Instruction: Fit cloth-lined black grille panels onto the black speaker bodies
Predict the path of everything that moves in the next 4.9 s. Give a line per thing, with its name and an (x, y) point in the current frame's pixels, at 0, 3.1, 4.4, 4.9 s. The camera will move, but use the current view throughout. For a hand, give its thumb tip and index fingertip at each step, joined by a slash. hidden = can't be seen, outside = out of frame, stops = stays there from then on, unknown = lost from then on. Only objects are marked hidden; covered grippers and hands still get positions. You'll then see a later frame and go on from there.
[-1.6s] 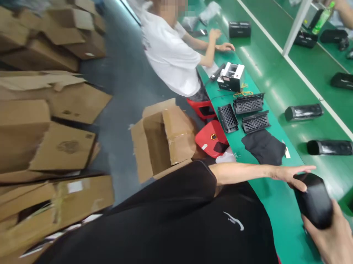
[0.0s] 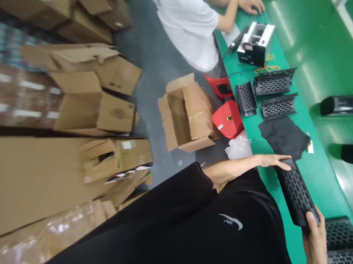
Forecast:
black perforated grille panel: (298, 192) hidden hidden outside
black speaker body: (296, 194) hidden hidden outside
left hand: (294, 173)/(295, 161) (209, 164)/(219, 161) (282, 132)/(282, 133) (338, 218)/(343, 218)
right hand: (309, 212)/(312, 207) (217, 160)/(218, 160) unknown

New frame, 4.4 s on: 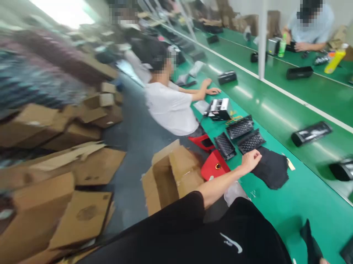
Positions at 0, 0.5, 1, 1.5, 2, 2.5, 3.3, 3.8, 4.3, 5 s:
black perforated grille panel: hidden outside (336, 239) (335, 239) (332, 242) (310, 204) (313, 213) (312, 210) (315, 210) (315, 208)
black cloth liner: hidden hidden (314, 255) (346, 248) (331, 244) (307, 206) (311, 213) (312, 210) (315, 211) (316, 209)
left hand: (259, 156)/(259, 157) (349, 218)/outside (331, 211)/(331, 213) (325, 215)/(325, 216) (328, 217)/(327, 213) (305, 192)/(298, 189) (301, 188)/(299, 183) (304, 185)/(294, 189) (302, 192)/(300, 189) (300, 191)/(300, 189)

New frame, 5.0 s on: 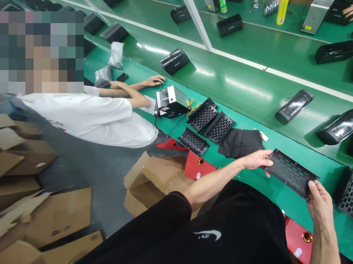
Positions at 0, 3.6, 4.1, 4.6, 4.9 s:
black speaker body: (336, 129) (300, 153) (296, 163) (289, 169) (283, 174)
black perforated grille panel: (292, 173) (264, 178) (257, 188) hidden hidden
left hand: (275, 165)/(277, 161) (295, 142)/(299, 130) (282, 142)/(288, 116) unknown
right hand: (310, 182)/(311, 184) (290, 173)/(329, 144) (306, 183)/(341, 164) unknown

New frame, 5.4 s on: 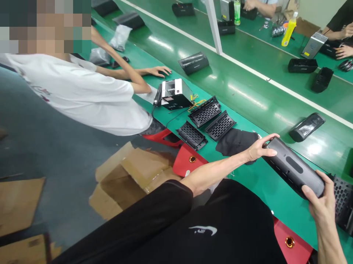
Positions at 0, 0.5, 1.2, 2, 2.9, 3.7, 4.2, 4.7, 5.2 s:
black speaker body: (294, 168) (277, 168) (271, 109) (283, 113) stops
black perforated grille panel: hidden (277, 166) (270, 106) (284, 111) stops
black cloth liner: hidden hidden hidden hidden (262, 170) (261, 160) (261, 159) (290, 174) (281, 184)
left hand: (276, 153)/(280, 138) (275, 151)/(270, 153) (229, 147)/(228, 148) (228, 143)/(226, 146) (260, 159)/(256, 161) (255, 154)/(249, 156) (249, 150)/(247, 153) (250, 145)/(251, 139) (281, 185)/(283, 188)
right hand: (303, 184)/(315, 172) (292, 179)/(290, 176) (281, 119)/(281, 121) (319, 203)/(323, 210) (268, 181)/(281, 168) (254, 160)/(255, 164) (266, 162)/(266, 166) (296, 178)/(293, 179) (293, 189)/(289, 177)

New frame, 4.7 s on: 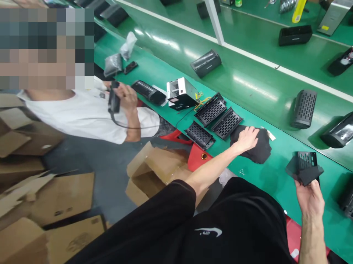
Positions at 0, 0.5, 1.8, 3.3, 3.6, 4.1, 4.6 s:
black perforated grille panel: (307, 161) (307, 161) (308, 174) (300, 180) (300, 178) (300, 177) (294, 180)
black cloth liner: (306, 174) (295, 185) (303, 175) (297, 180) (296, 179) (296, 178) (290, 182)
left hand: (260, 141)/(260, 135) (295, 186)/(297, 189) (305, 157)/(299, 153) (292, 160)/(287, 155) (291, 158)/(287, 155) (290, 156)/(287, 153) (292, 148)/(290, 168)
right hand: (312, 179)/(309, 179) (309, 191)/(305, 176) (321, 185)/(320, 186) (315, 191)/(317, 189) (316, 190)/(318, 188) (318, 187)/(318, 186) (316, 182)/(313, 179)

